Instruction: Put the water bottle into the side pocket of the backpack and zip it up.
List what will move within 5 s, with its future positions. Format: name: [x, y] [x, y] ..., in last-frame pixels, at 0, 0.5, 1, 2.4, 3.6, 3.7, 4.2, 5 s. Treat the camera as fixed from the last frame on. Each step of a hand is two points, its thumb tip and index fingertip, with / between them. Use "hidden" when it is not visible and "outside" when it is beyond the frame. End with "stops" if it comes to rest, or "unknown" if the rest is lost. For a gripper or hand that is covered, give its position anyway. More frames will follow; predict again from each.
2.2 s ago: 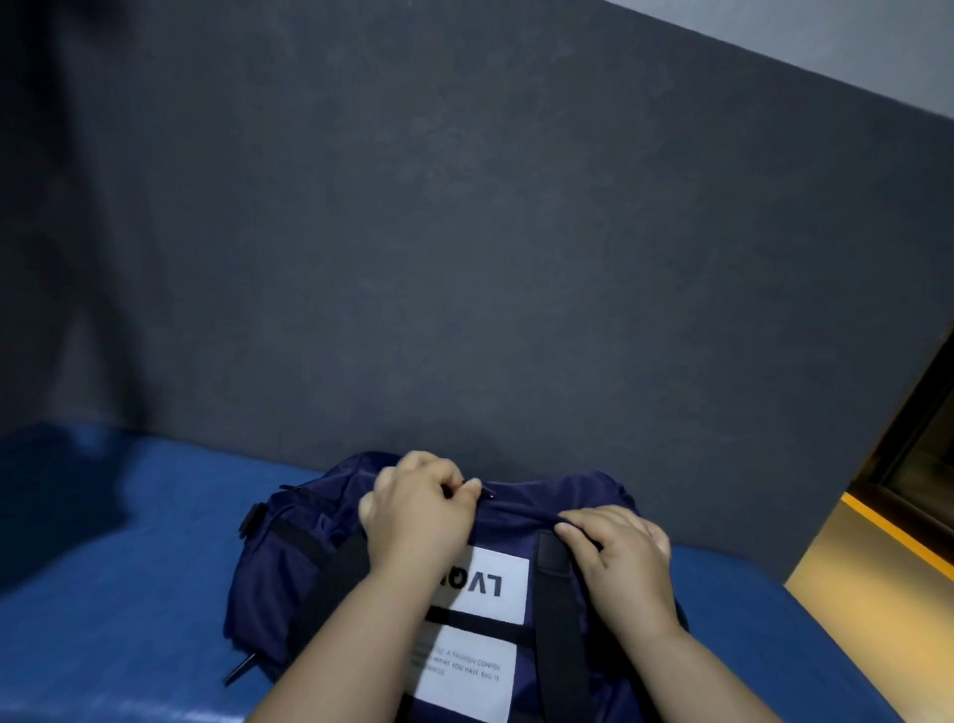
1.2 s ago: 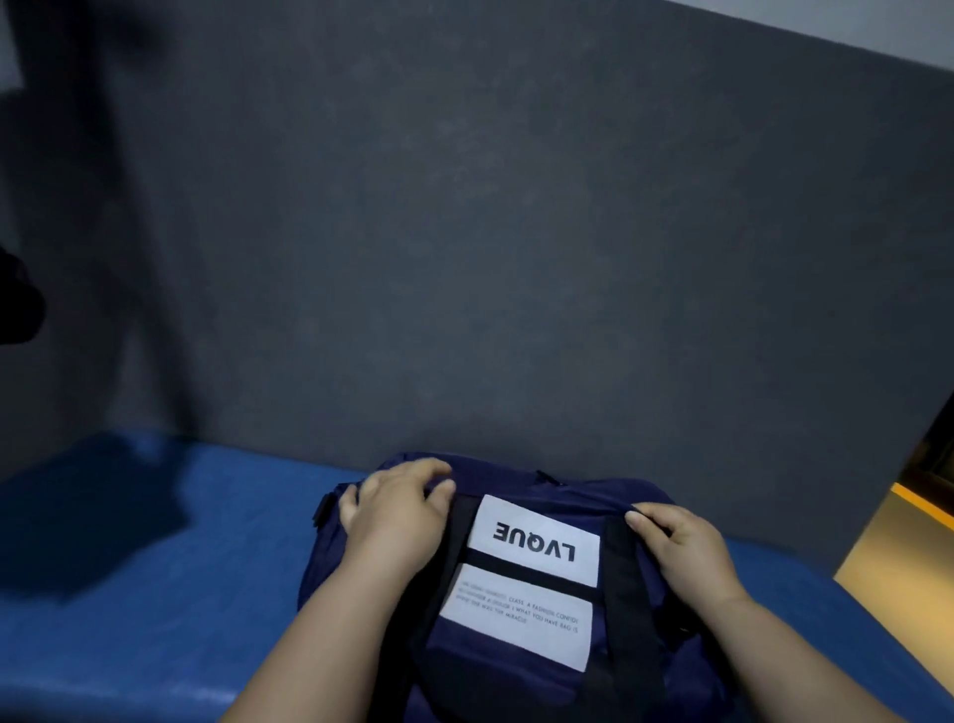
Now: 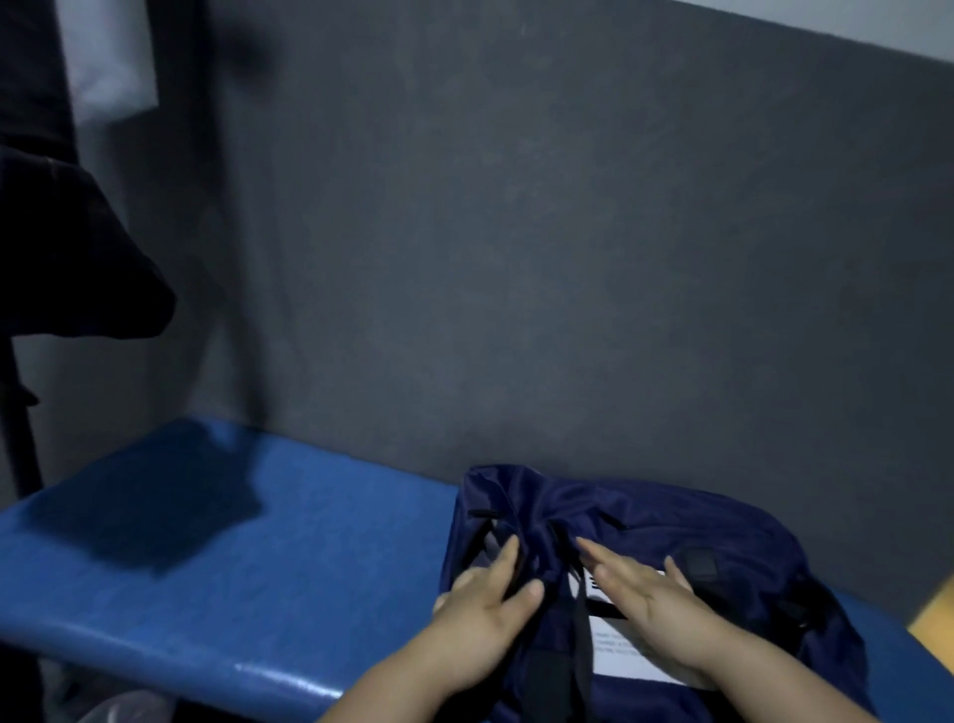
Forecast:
navy blue duffel bag: [644, 599] [668, 619] [667, 611] [672, 612] [655, 603] [659, 601] [664, 598] [659, 608]
left hand: [542, 580]/[516, 528] [563, 601]/[560, 557] [542, 595]/[550, 567] [511, 546]/[507, 570] [517, 542]/[506, 554] [520, 547]/[510, 558] [552, 537]/[552, 543] [547, 551]/[536, 564]
right hand: [609, 567]/[571, 533] [554, 502]/[563, 540] [507, 533]/[534, 548] [514, 553]/[521, 570] [562, 487]/[563, 516] [575, 483]/[576, 511] [564, 458]/[605, 492] [566, 495]/[572, 490]

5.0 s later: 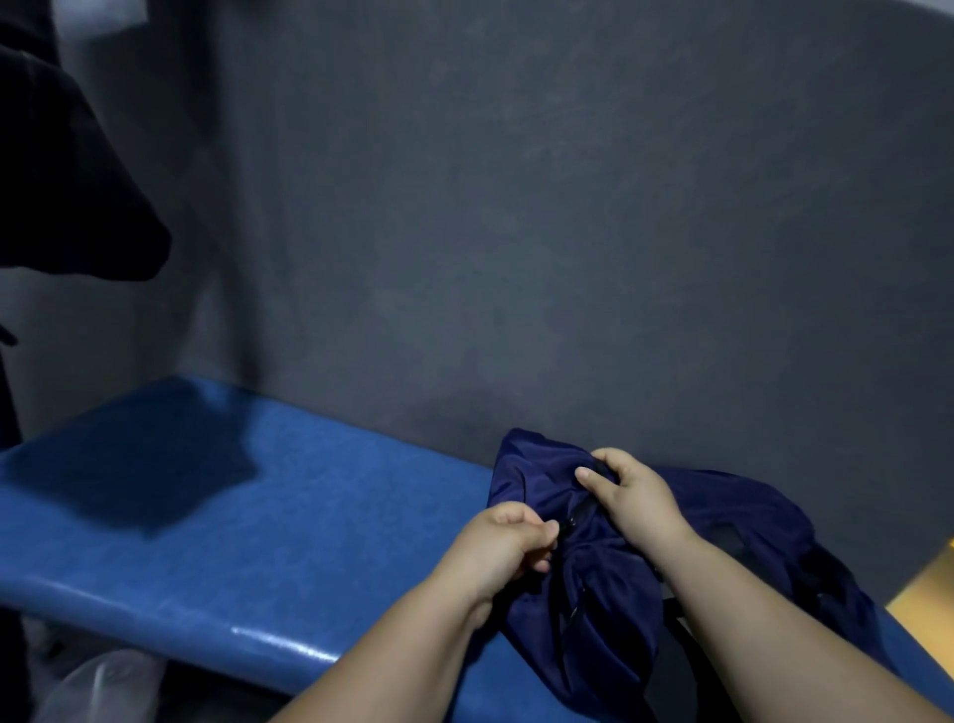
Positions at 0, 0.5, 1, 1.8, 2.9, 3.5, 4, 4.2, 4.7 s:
navy blue duffel bag: [668, 584] [670, 581] [670, 592] [648, 617] [603, 623] [602, 632] [600, 638] [601, 635] [600, 628]
left hand: [557, 524]/[547, 537] [563, 554]/[537, 554] [597, 548]/[582, 521] [479, 563]/[511, 539] [485, 492]/[482, 516] [480, 630]/[503, 609] [451, 711]/[524, 668] [490, 722]/[533, 644] [530, 696]/[554, 648]
right hand: [574, 470]/[579, 466] [594, 471]/[597, 468] [556, 465]/[545, 484] [700, 564]/[672, 566] [705, 530]/[719, 567] [685, 661]/[697, 653] outside outside [689, 606]/[698, 611]

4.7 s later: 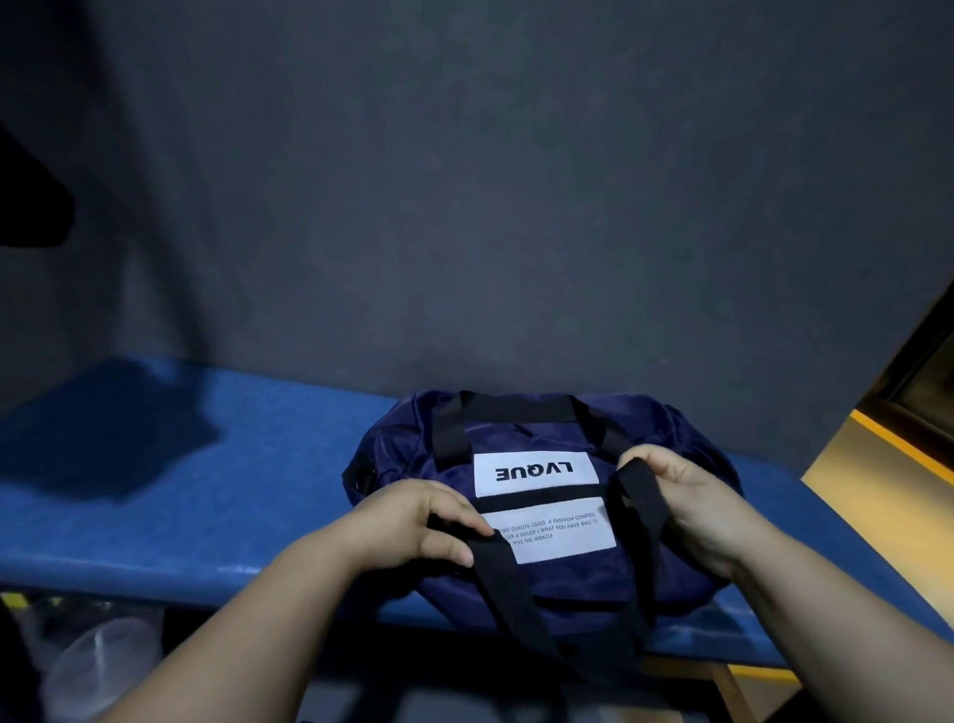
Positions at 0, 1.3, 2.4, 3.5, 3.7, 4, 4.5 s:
navy blue duffel bag: [543, 510] [551, 502] [566, 483] [583, 471] [589, 473] [583, 475] [573, 484]
left hand: [486, 569]/[504, 531] [439, 411]/[424, 450] [439, 416]/[414, 415] [447, 382]/[428, 415] [446, 380]/[433, 407] [436, 389]/[414, 419] [428, 411]/[405, 431]
right hand: [616, 482]/[622, 483] [651, 397]/[649, 442] [538, 444]/[548, 449] [428, 444]/[455, 417] [462, 404]/[476, 417] [512, 425]/[543, 453] [604, 472]/[647, 498]

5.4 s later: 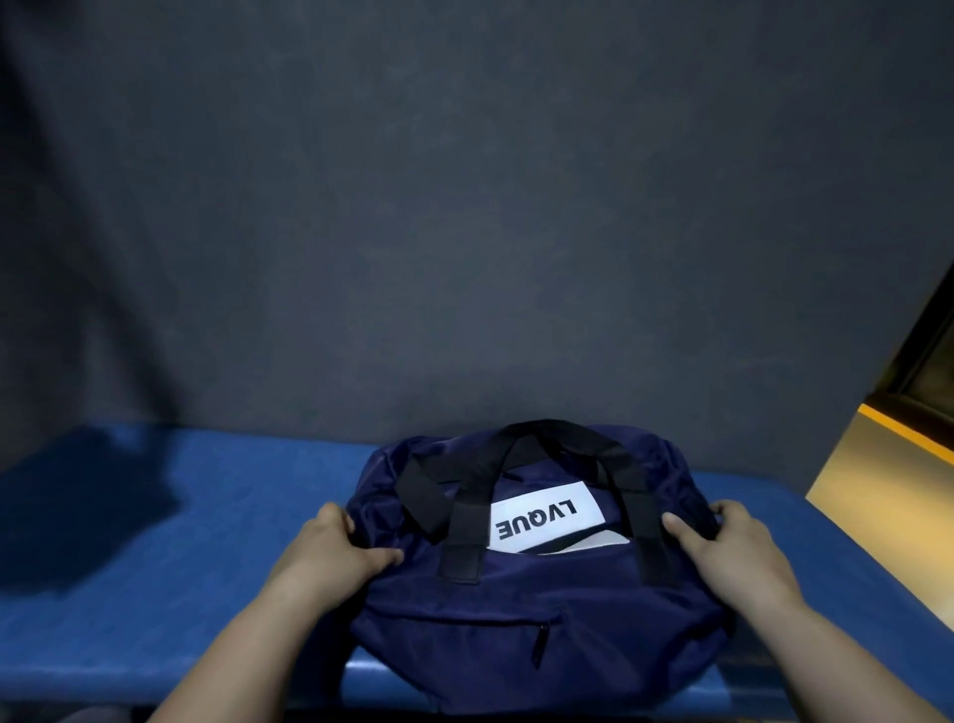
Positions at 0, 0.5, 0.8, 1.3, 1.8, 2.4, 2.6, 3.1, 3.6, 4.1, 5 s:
navy blue duffel bag: [537, 566] [541, 569] [554, 573] [554, 548] [561, 511] [575, 545] [573, 552] [576, 485] [564, 520] [557, 532] [550, 532]
left hand: [402, 551]/[351, 537] [389, 550]/[344, 551] [399, 574]/[359, 569] [366, 413]/[358, 441] [374, 344]/[362, 374] [513, 458]/[479, 400] [500, 498]/[465, 438] [475, 329]/[458, 336] [481, 380]/[462, 374] [476, 402]/[451, 423] [551, 435]/[531, 404]
right hand: [663, 512]/[701, 516] [679, 514]/[700, 524] [693, 510]/[701, 529] [731, 419]/[714, 440] [737, 399]/[719, 439] [739, 412]/[752, 420] [712, 460]/[695, 419] [728, 358]/[736, 391] [681, 415]/[706, 451] [666, 387]/[674, 365] [619, 432]/[647, 421]

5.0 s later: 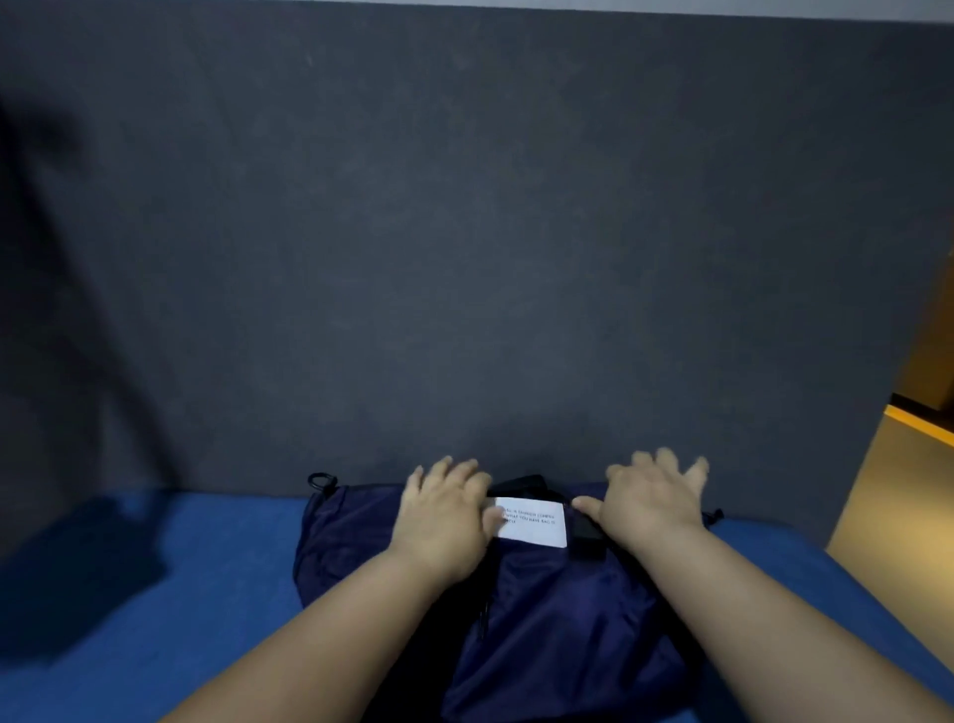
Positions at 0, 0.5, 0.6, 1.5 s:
left hand: [499, 497]/[486, 464] [511, 536]/[489, 507] [510, 538]/[490, 508] [512, 522]/[491, 499]
right hand: [574, 490]/[611, 475] [583, 527]/[602, 509] [581, 528]/[602, 508] [579, 515]/[600, 500]

